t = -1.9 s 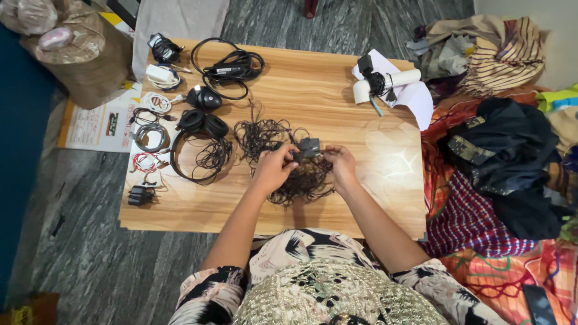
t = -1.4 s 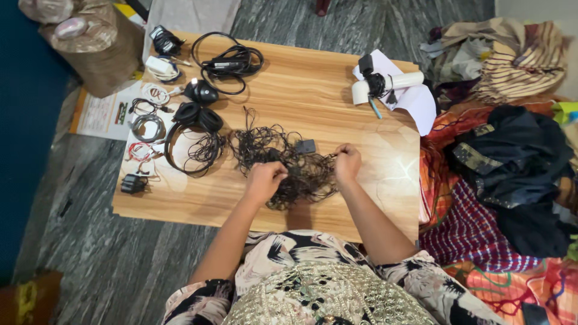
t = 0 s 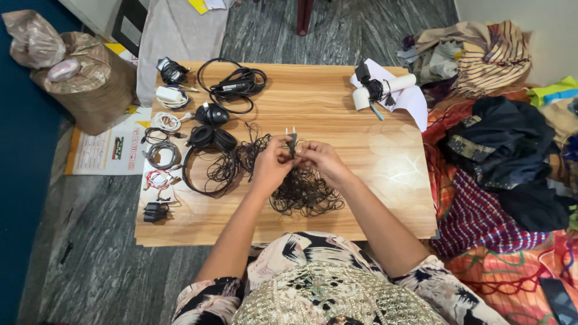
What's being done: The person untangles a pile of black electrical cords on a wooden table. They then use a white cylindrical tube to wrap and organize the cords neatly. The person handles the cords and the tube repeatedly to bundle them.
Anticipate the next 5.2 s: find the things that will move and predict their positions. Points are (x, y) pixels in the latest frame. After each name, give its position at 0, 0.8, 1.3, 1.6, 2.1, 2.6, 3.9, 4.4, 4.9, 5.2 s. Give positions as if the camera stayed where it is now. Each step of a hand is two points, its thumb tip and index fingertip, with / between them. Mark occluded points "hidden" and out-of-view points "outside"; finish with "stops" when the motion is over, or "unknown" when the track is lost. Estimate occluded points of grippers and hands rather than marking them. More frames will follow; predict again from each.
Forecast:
tangled bundle of black cords: (294, 181) (285, 169) (291, 172) (290, 173) (303, 170) (302, 171) (270, 171) stops
left hand: (295, 161)/(289, 139) (257, 175)/(258, 172) (310, 160)/(304, 154) (289, 156)/(284, 154) (305, 132)/(306, 135) (309, 131)/(306, 131) (240, 157)/(249, 149) (241, 156)/(249, 150) (249, 154)/(257, 148) (252, 153)/(261, 147)
right hand: (299, 148)/(296, 151) (358, 125)/(354, 125) (350, 108)/(345, 109) (401, 106)/(397, 107) (363, 152)/(358, 155) (302, 145)/(302, 144) (346, 120)/(341, 119) (434, 127)/(424, 129) (374, 162)/(382, 147) (278, 170)/(283, 167)

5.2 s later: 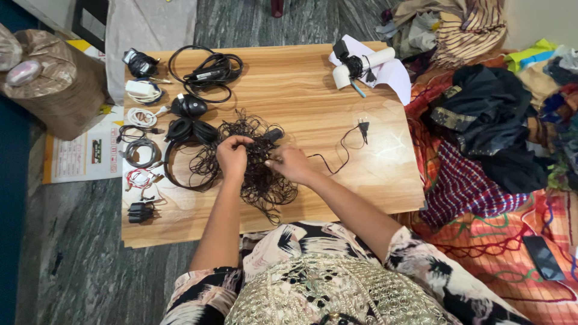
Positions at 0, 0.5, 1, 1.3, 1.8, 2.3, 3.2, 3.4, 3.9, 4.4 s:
tangled bundle of black cords: (260, 166) (263, 168) (273, 166) (276, 166) (279, 166) (280, 152) (283, 153) stops
left hand: (242, 149)/(249, 142) (232, 141)/(241, 137) (243, 142)/(250, 136) (255, 145)/(258, 141) (262, 163)/(267, 149) (270, 134)/(271, 127) (273, 152)/(275, 145) (274, 157)/(276, 145) (285, 153)/(282, 148) (290, 157)/(291, 140)
right hand: (269, 163)/(274, 160) (298, 173)/(303, 172) (320, 148)/(321, 149) (307, 160)/(307, 159) (301, 185)/(302, 182) (294, 159)/(292, 157) (307, 151)/(304, 151) (309, 153)/(304, 151) (306, 151)/(301, 146) (299, 150)/(300, 151)

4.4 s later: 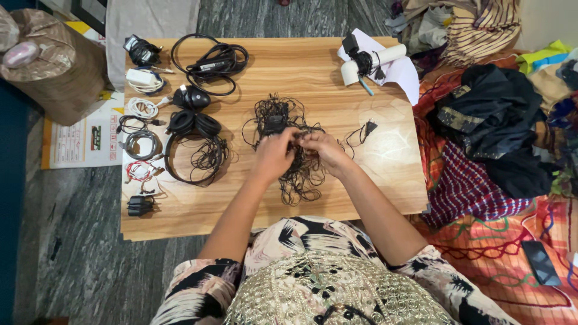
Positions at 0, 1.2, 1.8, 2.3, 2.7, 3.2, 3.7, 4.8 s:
left hand: (293, 151)/(295, 133) (289, 140)/(275, 124) (300, 121)/(296, 127) (237, 85)/(250, 91) (269, 87)/(278, 95) (367, 170)/(359, 173) (347, 170)/(346, 170) (321, 185)/(329, 186)
right hand: (302, 144)/(303, 145) (303, 117)/(298, 123) (300, 141)/(297, 139) (341, 150)/(341, 149) (354, 129)/(348, 135) (393, 111)/(394, 139) (380, 137)/(378, 149) (305, 151)/(307, 148)

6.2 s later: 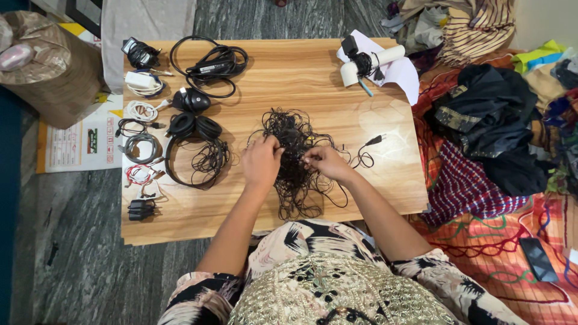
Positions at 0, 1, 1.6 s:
left hand: (282, 150)/(275, 150) (287, 167)/(289, 163) (303, 178)/(306, 171)

